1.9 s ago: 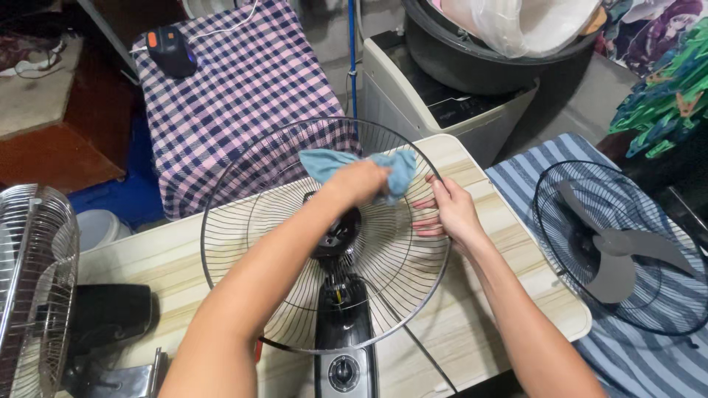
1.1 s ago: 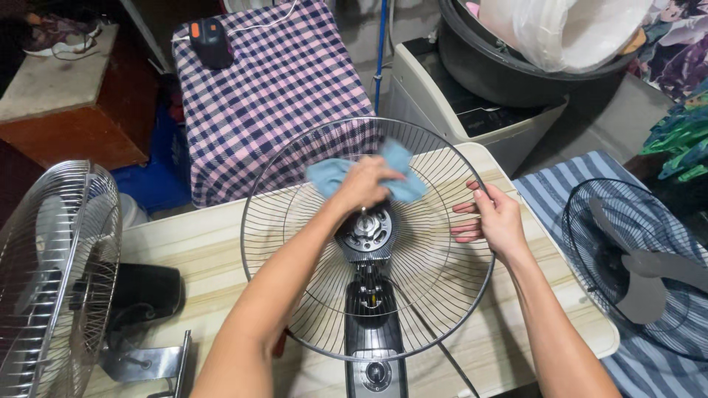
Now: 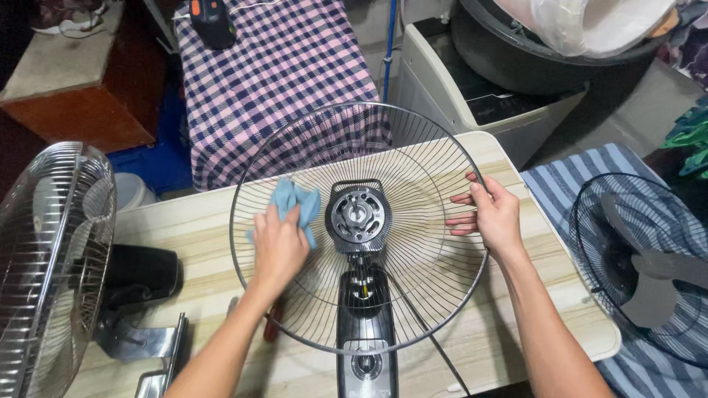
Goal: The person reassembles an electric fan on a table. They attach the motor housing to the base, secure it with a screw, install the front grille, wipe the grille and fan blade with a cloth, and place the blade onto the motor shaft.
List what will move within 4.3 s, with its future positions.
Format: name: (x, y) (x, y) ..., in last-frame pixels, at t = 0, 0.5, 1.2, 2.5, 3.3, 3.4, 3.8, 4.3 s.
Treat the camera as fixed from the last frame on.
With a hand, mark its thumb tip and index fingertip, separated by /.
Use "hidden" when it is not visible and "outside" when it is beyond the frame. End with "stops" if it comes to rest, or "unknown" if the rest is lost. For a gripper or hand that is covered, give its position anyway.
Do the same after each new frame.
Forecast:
blue cloth: (290, 208) (361, 274) (372, 269) (328, 234) (357, 298) (400, 286) (369, 286) (326, 274)
left hand: (298, 233)/(297, 209) (383, 305)/(394, 285) (419, 318)/(423, 298) (336, 254)/(328, 230) (379, 310)/(370, 283) (429, 310)/(426, 287) (405, 318)/(402, 295) (334, 302)/(333, 283)
right hand: (475, 184)/(467, 176) (462, 244)/(457, 227) (482, 234)/(460, 223) (480, 241)/(458, 230) (484, 241)/(461, 230) (485, 237)/(459, 225) (489, 237)/(464, 226) (486, 238)/(466, 229)

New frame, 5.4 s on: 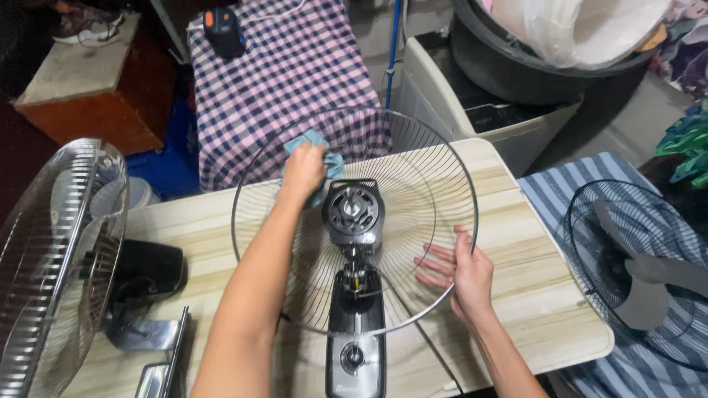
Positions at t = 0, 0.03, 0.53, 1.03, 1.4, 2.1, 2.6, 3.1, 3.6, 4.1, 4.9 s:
blue cloth: (314, 161) (317, 160) (445, 212) (313, 291) (208, 333) (253, 337) (253, 337) (253, 337) (253, 337) (253, 337) (325, 369)
gray three-blade fan propeller: (646, 269) (646, 269) (646, 269) (646, 269) (646, 269) (646, 269) (646, 269) (642, 259) (662, 233) (557, 335) outside
black fan with rear wire grille: (354, 228) (355, 229) (361, 227) (368, 232) (365, 231) (358, 235) (368, 225) (362, 227) stops
left hand: (320, 165)/(324, 151) (327, 158)/(330, 147) (463, 226)/(460, 208) (329, 315)/(333, 301) (241, 341)/(222, 324) (358, 307)/(343, 278) (429, 320)/(422, 320) (538, 292)/(529, 293) (554, 291)/(543, 292) outside/(496, 391) outside/(296, 397)
right hand: (464, 234)/(453, 226) (464, 234)/(454, 226) (478, 240)/(461, 230) (485, 240)/(465, 227) (484, 236)/(464, 223) (380, 294)/(380, 276) (484, 274)/(476, 273) (640, 296)/(662, 300) (646, 300)/(650, 287) (566, 345)/(547, 329) outside

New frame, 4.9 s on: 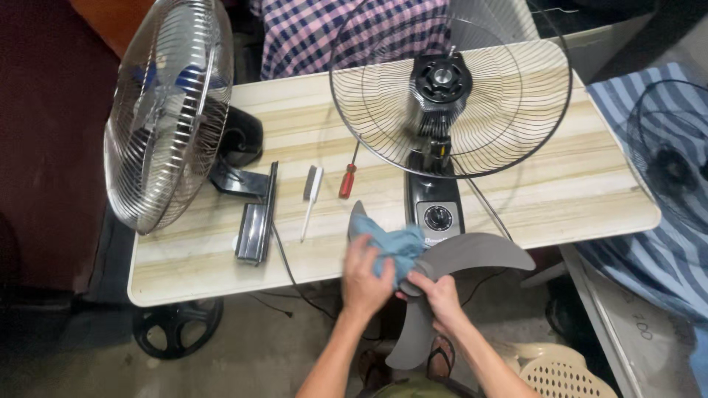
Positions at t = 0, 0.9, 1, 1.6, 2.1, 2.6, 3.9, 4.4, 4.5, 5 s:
blue cloth: (389, 245) (375, 263) (357, 264) (353, 318) (363, 306) (360, 258) (372, 263) (357, 252) (363, 266) (355, 258)
gray three-blade fan propeller: (418, 277) (441, 281) (439, 286) (429, 295) (438, 260) (442, 286) (432, 273) (446, 284) (443, 283) (455, 265)
left hand: (384, 263)/(376, 251) (399, 263)/(396, 260) (418, 268)/(406, 265) (361, 295)/(350, 306) (360, 287)/(353, 300) (405, 263)/(398, 259) (387, 274)/(374, 267) (397, 258)/(392, 258) (405, 260)/(398, 258) (357, 229)/(343, 238)
right hand: (407, 274)/(405, 265) (435, 287)/(423, 269) (432, 286)/(422, 270) (461, 319)/(476, 331) (434, 250)/(413, 253) (436, 293)/(423, 274) (433, 272)/(417, 253) (439, 287)/(423, 266) (437, 282)/(422, 262) (457, 265)/(483, 246)

